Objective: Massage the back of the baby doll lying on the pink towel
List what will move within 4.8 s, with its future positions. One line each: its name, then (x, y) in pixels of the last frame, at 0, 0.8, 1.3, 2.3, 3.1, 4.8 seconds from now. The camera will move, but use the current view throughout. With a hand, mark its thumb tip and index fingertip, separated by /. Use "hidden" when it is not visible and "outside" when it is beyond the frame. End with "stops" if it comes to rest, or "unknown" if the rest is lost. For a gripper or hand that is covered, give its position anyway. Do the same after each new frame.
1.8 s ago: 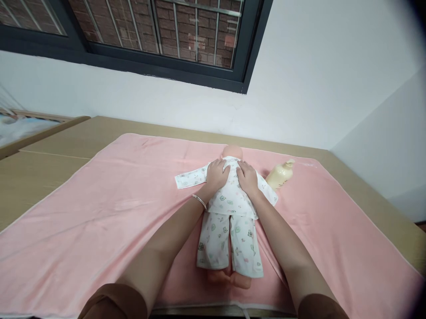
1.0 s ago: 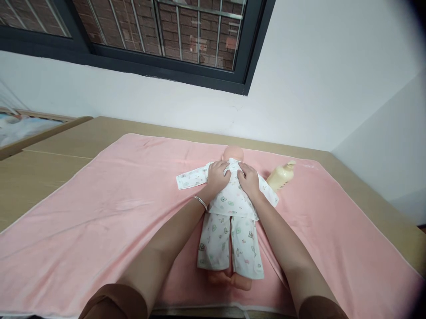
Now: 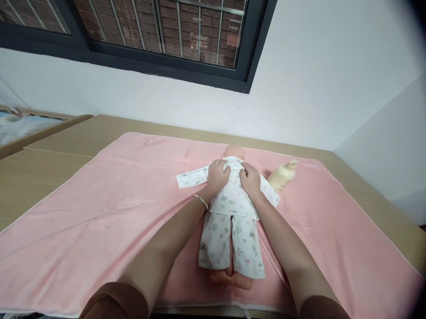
left hand: (227, 166)/(229, 163) (226, 167)/(228, 164) (227, 167)/(230, 162) (226, 163)/(228, 161) (251, 166)/(252, 165) (249, 162)/(262, 157)
right hand: (242, 170)/(239, 163) (243, 171)/(240, 164) (242, 170)/(238, 162) (234, 170)/(234, 161) (274, 160)/(268, 145) (234, 192)/(243, 145)

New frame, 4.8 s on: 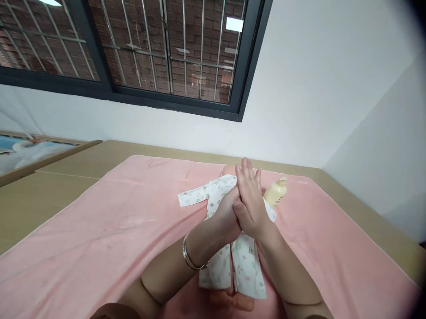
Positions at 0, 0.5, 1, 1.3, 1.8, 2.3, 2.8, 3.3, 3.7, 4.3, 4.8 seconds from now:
left hand: (243, 178)/(254, 174) (205, 165)/(227, 156) (242, 183)/(255, 178) (203, 162)/(215, 149) (224, 178)/(229, 181) (224, 180)/(228, 182) (226, 183)/(228, 180) (224, 181)/(226, 179) (227, 182)/(227, 180) (228, 184)/(229, 184) (229, 185)/(232, 183)
right hand: (232, 201)/(237, 165) (195, 264)/(212, 200) (236, 229)/(246, 176) (214, 216)/(217, 177) (228, 188)/(225, 181) (230, 187)/(231, 179) (232, 186)/(237, 179) (228, 192)/(229, 182) (233, 184)/(235, 180) (234, 185)/(233, 183) (234, 186)/(232, 182)

